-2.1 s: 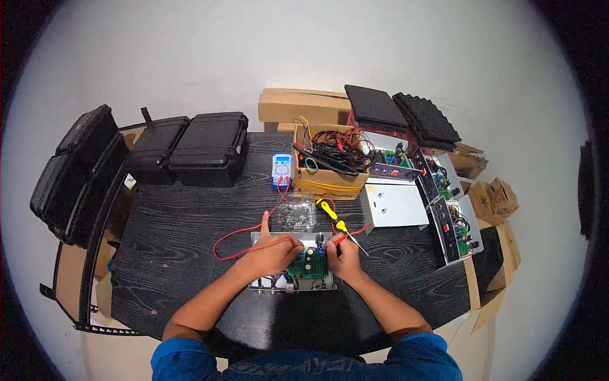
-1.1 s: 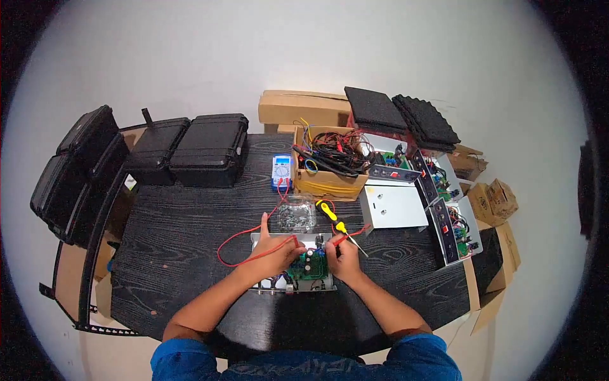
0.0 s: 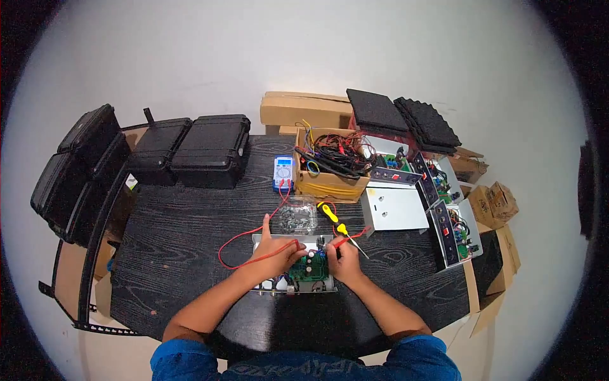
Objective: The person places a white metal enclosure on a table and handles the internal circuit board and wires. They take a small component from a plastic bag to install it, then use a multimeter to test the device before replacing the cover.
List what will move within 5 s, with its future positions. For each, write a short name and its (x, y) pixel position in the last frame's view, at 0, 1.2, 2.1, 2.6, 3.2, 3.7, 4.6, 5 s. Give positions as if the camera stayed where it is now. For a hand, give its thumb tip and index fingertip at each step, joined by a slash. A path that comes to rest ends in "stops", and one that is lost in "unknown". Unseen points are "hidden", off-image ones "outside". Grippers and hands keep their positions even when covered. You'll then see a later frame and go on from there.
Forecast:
red multimeter probe with lead: (290, 244) (289, 244) (290, 244) (291, 245) (291, 245) (285, 241) (266, 211) (268, 215)
red multimeter probe with lead: (341, 243) (341, 244) (339, 245) (338, 245) (339, 245) (352, 241) (328, 225) (323, 224)
left hand: (301, 256)/(300, 251) (300, 255)/(300, 252) (301, 257)/(301, 252) (302, 257)/(300, 252) (302, 258)/(302, 252) (302, 246)/(301, 243) (258, 213)/(259, 218) (265, 222)/(260, 212)
right hand: (328, 245)/(330, 247) (328, 246)/(331, 248) (326, 248)/(328, 250) (323, 249)/(327, 250) (324, 248)/(328, 248) (344, 239)/(338, 245) (337, 236)/(333, 229) (332, 238)/(330, 230)

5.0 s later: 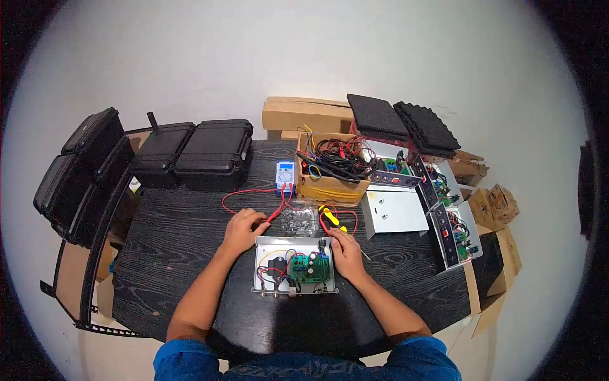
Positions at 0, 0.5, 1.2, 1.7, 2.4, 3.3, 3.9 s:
open white enclosure with circuit board: (294, 266) (294, 266) (294, 266) (296, 266) (292, 270) (274, 288) (274, 288)
white metal cover: (396, 211) (396, 211) (396, 211) (396, 211) (394, 213) (337, 259) (297, 255)
left hand: (267, 225)/(262, 215) (255, 217)/(246, 198) (251, 195)/(250, 184) (260, 238)/(264, 238) (261, 240)/(265, 239) (290, 278)/(282, 255) (254, 248)/(248, 238)
right hand: (334, 240)/(331, 233) (331, 242)/(329, 236) (332, 243)/(329, 235) (336, 240)/(335, 232) (405, 226)/(398, 226) (340, 290)/(343, 275) (331, 289)/(327, 280)

